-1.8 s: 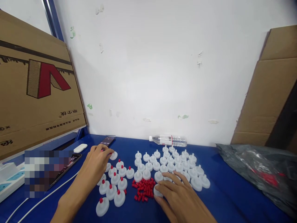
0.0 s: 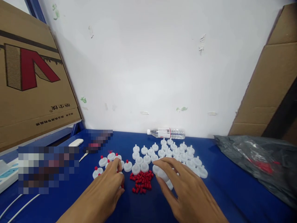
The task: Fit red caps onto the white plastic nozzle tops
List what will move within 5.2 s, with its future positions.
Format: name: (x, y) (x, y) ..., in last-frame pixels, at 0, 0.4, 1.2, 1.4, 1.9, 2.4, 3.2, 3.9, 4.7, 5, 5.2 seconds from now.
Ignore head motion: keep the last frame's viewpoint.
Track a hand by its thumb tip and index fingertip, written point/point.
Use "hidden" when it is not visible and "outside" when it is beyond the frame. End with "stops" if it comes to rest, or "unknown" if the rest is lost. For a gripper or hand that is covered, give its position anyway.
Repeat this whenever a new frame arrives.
white plastic nozzle top: (162, 173) (162, 174) (156, 179) (156, 178) (157, 177) (156, 178) (123, 163) (120, 164) (120, 166) hidden hidden
small red cap: hidden hidden hidden (144, 177) (145, 176) (145, 175) (120, 160) (115, 161) hidden hidden hidden
left hand: (117, 187)/(121, 187) (120, 185)/(122, 187) (137, 173)/(146, 179) (136, 174)/(150, 175) (140, 174)/(153, 174) (136, 175)/(147, 183) (123, 159)/(121, 163) (119, 158)/(119, 163) (118, 159)/(121, 159) (128, 178)/(133, 183) (129, 189)/(132, 192)
right hand: (164, 174)/(153, 163) (164, 174)/(153, 160) (158, 183)/(149, 157) (159, 183)/(151, 157) (157, 183)/(149, 160) (154, 187)/(147, 166) (166, 173)/(158, 156) (168, 171)/(157, 169) (173, 171)/(164, 170) (174, 178)/(163, 174) (172, 186)/(163, 179)

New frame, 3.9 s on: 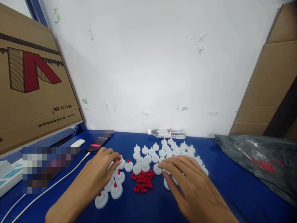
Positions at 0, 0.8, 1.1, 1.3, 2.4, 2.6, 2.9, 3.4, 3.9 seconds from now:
white plastic nozzle top: (168, 183) (168, 183) (168, 185) (167, 187) (159, 183) (159, 183) (159, 180) (159, 181) (152, 190)
small red cap: hidden hidden hidden hidden (140, 179) (143, 177) (148, 178) (148, 176) (143, 183)
left hand: (120, 158)/(120, 163) (119, 159)/(122, 159) (130, 177)/(134, 183) (131, 188)/(134, 192) (141, 178)/(151, 179) (144, 177)/(153, 171) (147, 178)/(151, 179) (145, 178)/(150, 177) (138, 182)/(139, 198)
right hand: (169, 170)/(157, 168) (174, 170)/(164, 170) (175, 177)/(164, 174) (172, 185)/(164, 178) (159, 187)/(154, 175) (158, 187)/(154, 174) (157, 181)/(153, 172) (158, 183)/(153, 168) (148, 195)/(147, 174)

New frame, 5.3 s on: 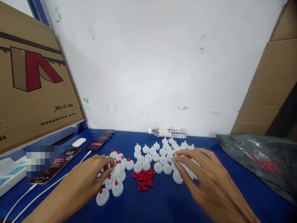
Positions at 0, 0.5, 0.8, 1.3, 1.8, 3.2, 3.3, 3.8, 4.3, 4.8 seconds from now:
white plastic nozzle top: (178, 177) (178, 177) (178, 177) (178, 177) (174, 183) (173, 177) (172, 177) (165, 188) (162, 190) (166, 182)
small red cap: hidden hidden hidden hidden hidden hidden hidden (148, 192) (151, 194) (154, 182)
left hand: (110, 165)/(114, 167) (106, 169)/(110, 172) (108, 169)/(114, 171) (114, 168)/(116, 168) (133, 185)/(139, 190) (136, 187)/(137, 196) (136, 187)/(136, 196) (143, 195)/(145, 197) (145, 197)/(150, 192) (143, 186)/(155, 192)
right hand: (181, 162)/(175, 163) (179, 164)/(175, 168) (180, 164)/(175, 169) (180, 165)/(173, 167) (177, 180)/(169, 177) (171, 181)/(168, 170) (169, 180)/(167, 171) (165, 194)/(161, 187) (158, 204)/(157, 188) (155, 191)/(157, 179)

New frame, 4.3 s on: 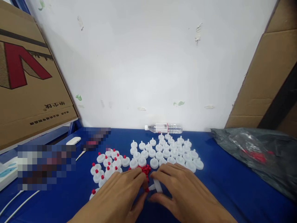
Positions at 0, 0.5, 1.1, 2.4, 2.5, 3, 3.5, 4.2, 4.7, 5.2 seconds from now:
white plastic nozzle top: (157, 185) (159, 178) (156, 180) (125, 181) (125, 181) hidden hidden hidden hidden hidden
small red cap: (147, 190) (148, 178) (145, 176) hidden hidden hidden hidden hidden hidden hidden
left hand: (140, 193)/(146, 188) (137, 183)/(149, 188) (137, 180)/(146, 170) (124, 174)/(129, 178) (122, 173)/(127, 178) (115, 168)/(123, 166) (120, 158)/(124, 160) (109, 154)/(111, 155) (112, 155)/(111, 157) (112, 156)/(112, 155)
right hand: (153, 199)/(151, 183) (148, 187)/(151, 175) (141, 199)/(147, 171) (175, 169)/(167, 161) (176, 168)/(168, 161) (175, 172)/(168, 164) stops

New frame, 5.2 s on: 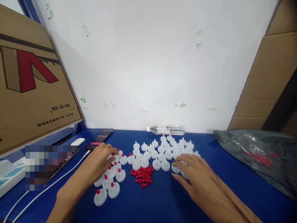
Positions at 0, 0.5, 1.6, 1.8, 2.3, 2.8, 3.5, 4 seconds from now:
white plastic nozzle top: (176, 168) (176, 168) (176, 168) (176, 167) (176, 166) (173, 171) (175, 180) (173, 181)
left hand: (115, 157)/(115, 155) (105, 151)/(109, 152) (126, 170)/(132, 157) (123, 167)/(128, 156) (126, 164)/(134, 153) (122, 163)/(128, 162) (138, 189)/(144, 185) (140, 188)/(144, 190)
right hand: (176, 172)/(171, 167) (176, 172)/(171, 167) (177, 171)/(173, 169) (177, 169)/(173, 168) (177, 170)/(172, 165) (172, 174)/(167, 170) (177, 186)/(169, 176) (179, 185)/(171, 177)

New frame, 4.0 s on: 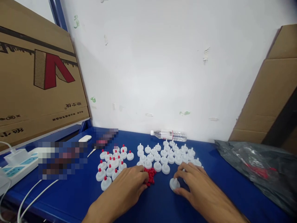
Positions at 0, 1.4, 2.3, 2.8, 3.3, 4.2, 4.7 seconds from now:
white plastic nozzle top: (174, 184) (166, 171) (145, 165) (127, 177) hidden hidden hidden
small red cap: hidden (158, 171) (140, 161) (126, 172) hidden hidden hidden
white plastic nozzle top: hidden hidden (186, 173) (180, 184) (174, 188) (168, 179) (169, 180)
left hand: (144, 186)/(147, 189) (148, 169)/(162, 174) (140, 164)/(143, 168) (126, 171)/(130, 175) (140, 187)/(148, 187) (148, 180)/(153, 184) (149, 186)/(155, 186)
right hand: (180, 188)/(173, 180) (169, 182)/(164, 158) (172, 173)/(170, 156) (186, 185)/(179, 181) (177, 195)/(171, 188) (169, 189)/(165, 174) (168, 189)/(162, 177)

